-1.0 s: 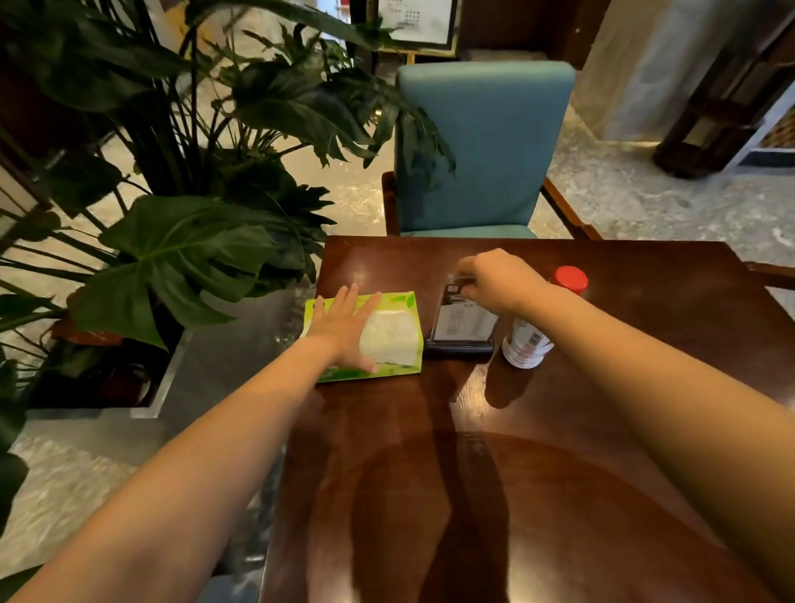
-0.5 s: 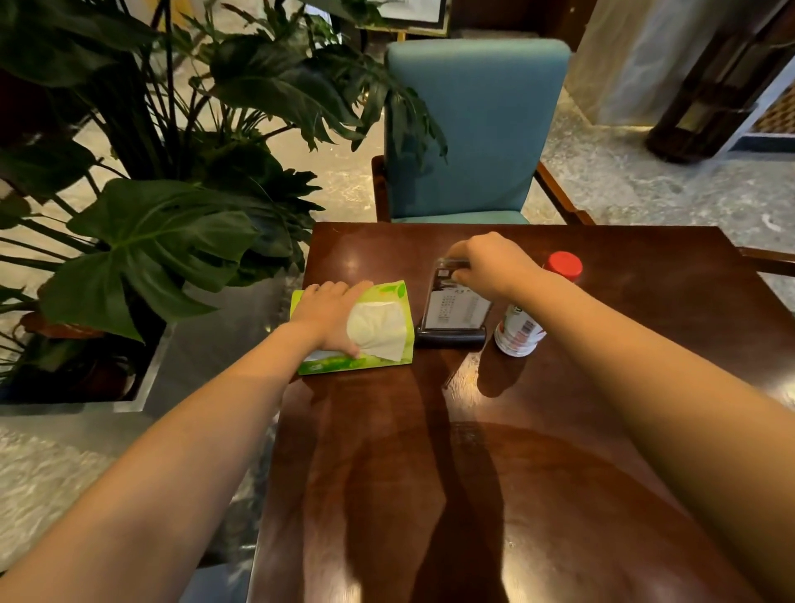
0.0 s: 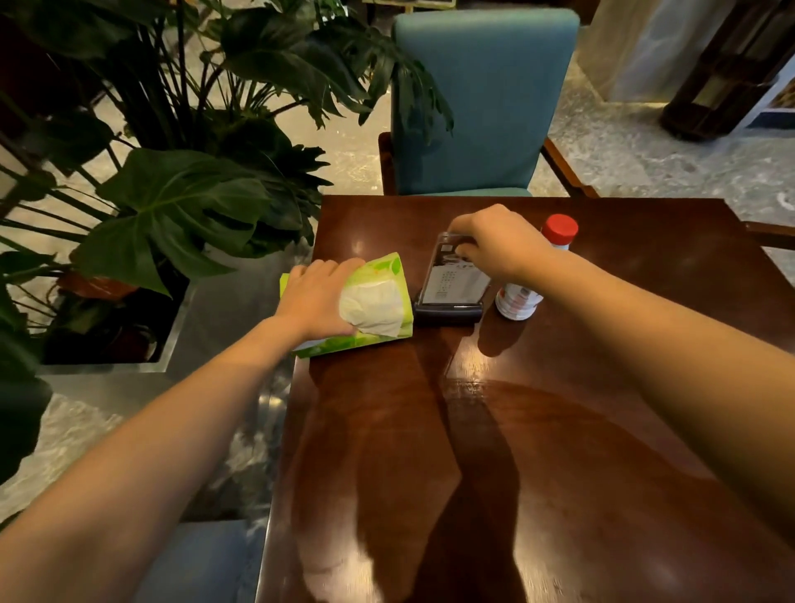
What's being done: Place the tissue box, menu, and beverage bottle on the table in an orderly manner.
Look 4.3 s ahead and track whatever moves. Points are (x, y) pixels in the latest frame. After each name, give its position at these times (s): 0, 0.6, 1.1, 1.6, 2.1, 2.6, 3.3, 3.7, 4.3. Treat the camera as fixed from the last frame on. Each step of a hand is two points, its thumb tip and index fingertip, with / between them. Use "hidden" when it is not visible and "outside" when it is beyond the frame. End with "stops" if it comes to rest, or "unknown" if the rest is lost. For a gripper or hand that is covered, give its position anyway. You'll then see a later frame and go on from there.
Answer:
green tissue pack: (349, 305) (348, 424) (354, 435) (352, 436) (352, 441) stops
acrylic menu stand with black base: (453, 280) (485, 414) (491, 444) (498, 448) (501, 450) (510, 445) (512, 439) (513, 441) (519, 451)
white beverage bottle with red cap: (532, 276) (532, 276) (532, 276) (532, 276) (532, 276) (532, 276) (539, 271) (540, 281) (611, 396)
left hand: (359, 330)/(362, 262) (350, 465)/(368, 378) (361, 479)/(379, 387) (364, 479)/(378, 383) (366, 513)/(390, 381) (420, 498)/(419, 388) (494, 415)/(502, 409) (491, 419)/(500, 412) (493, 423)/(499, 416)
right hand: (460, 240)/(448, 233) (484, 363)/(466, 350) (497, 392)/(478, 383) (498, 403)/(480, 389) (495, 423)/(476, 389) (534, 387)/(519, 372) (523, 287)/(554, 259) (528, 290)/(552, 264) (596, 406)/(615, 371)

